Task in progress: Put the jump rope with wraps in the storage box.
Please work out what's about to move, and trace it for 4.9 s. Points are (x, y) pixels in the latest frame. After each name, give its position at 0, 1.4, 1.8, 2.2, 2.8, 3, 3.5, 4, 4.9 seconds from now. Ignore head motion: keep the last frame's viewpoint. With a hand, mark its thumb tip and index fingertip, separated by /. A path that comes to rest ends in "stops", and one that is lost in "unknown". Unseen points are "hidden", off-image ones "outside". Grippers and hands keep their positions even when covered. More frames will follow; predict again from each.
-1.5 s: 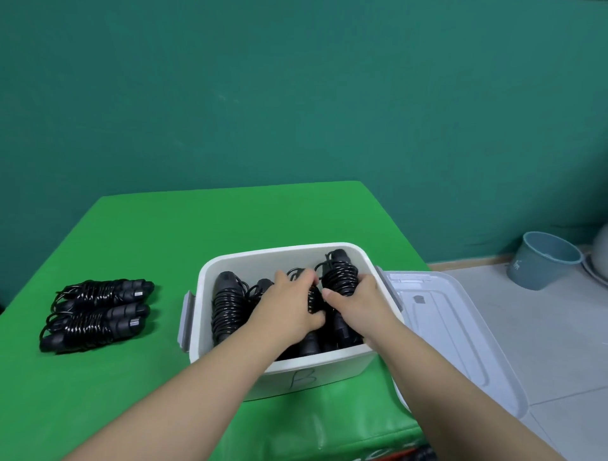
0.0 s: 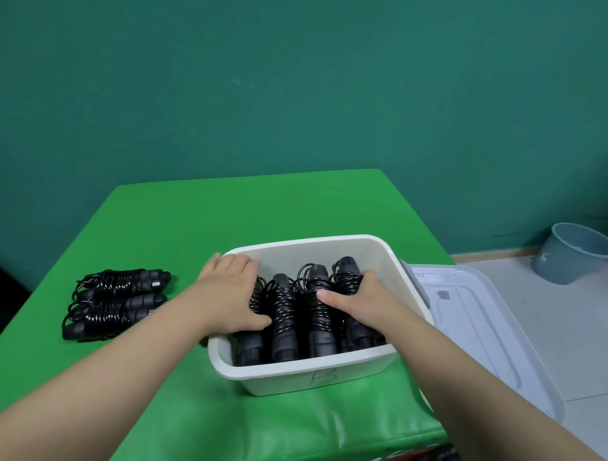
black wrapped jump rope: (112, 318) (112, 318) (112, 318) (112, 318) (112, 318) (112, 318) (106, 319) (258, 255) (366, 292)
left hand: (274, 318)/(262, 256) (332, 319)/(323, 257) (352, 312)/(330, 267) (336, 306)/(323, 268) (272, 255)/(272, 242) (177, 260)/(186, 246) (146, 311)/(153, 277) (292, 244)/(292, 203) (358, 318)/(347, 239)
right hand: (317, 290)/(359, 275) (318, 294)/(355, 282) (348, 272)/(371, 275) (350, 277)/(372, 276) (332, 290)/(345, 283) (333, 293)/(345, 285) (330, 287)/(346, 285) (351, 255)/(353, 279) (364, 270)/(354, 274)

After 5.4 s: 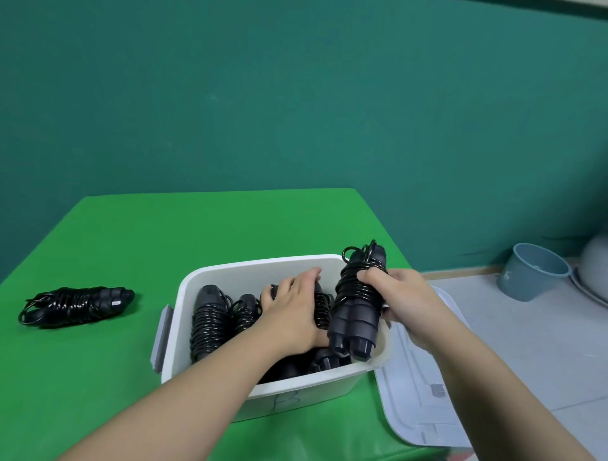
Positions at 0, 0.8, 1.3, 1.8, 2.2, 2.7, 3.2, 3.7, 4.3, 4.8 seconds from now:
black wrapped jump rope: (358, 300) (349, 312) (345, 317) (347, 319) (350, 316) (340, 324) (338, 323) hidden hidden (345, 313)
black wrapped jump rope: (77, 307) (77, 307) (77, 307) (77, 307) (77, 307) (77, 307) (77, 307) (77, 307) (87, 299) (264, 323)
black wrapped jump rope: (322, 318) (317, 321) (319, 322) (317, 321) (320, 321) (319, 336) (313, 321) stops
left hand: (340, 329)/(322, 263) (341, 335)/(323, 287) (342, 339)/(323, 287) (339, 339)/(321, 287) (338, 338)/(327, 283) (343, 338)/(323, 289) (327, 337)/(305, 269) (147, 288)/(151, 263) (102, 312)/(125, 282) (276, 336)/(301, 287)
right hand: (354, 275)/(360, 291) (326, 293)/(333, 249) (318, 286)/(330, 256) (329, 281)/(335, 264) (345, 277)/(333, 264) (332, 287)/(332, 263) (311, 294)/(330, 265) (273, 301)/(288, 274) (269, 305)/(290, 273) (328, 267)/(329, 255)

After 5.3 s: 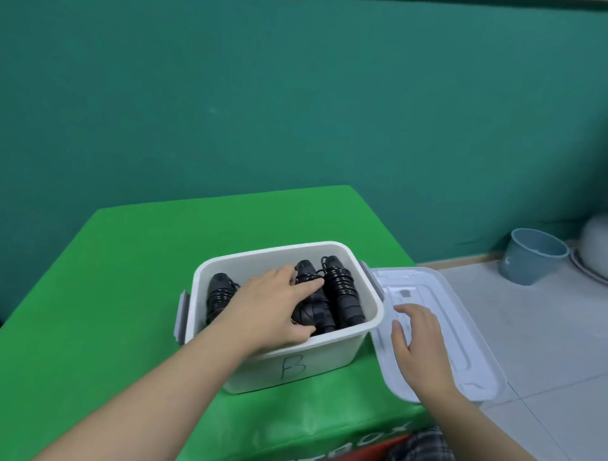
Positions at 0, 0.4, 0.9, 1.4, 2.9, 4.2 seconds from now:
black wrapped jump rope: (275, 312) (267, 313) (270, 323) (267, 323) hidden hidden
pale lavender storage box lid: (435, 331) (435, 331) (437, 313) (368, 216) (279, 293) (283, 298)
left hand: (317, 320)/(325, 269) (303, 313)/(299, 277) (284, 321)/(285, 294) (268, 295)/(272, 266) (209, 289)/(204, 290) (206, 294)/(201, 308)
right hand: (396, 322)/(394, 308) (376, 378)/(378, 369) (422, 357)/(418, 349) (424, 255)/(413, 259) (350, 272)/(356, 259) (353, 268)/(368, 295)

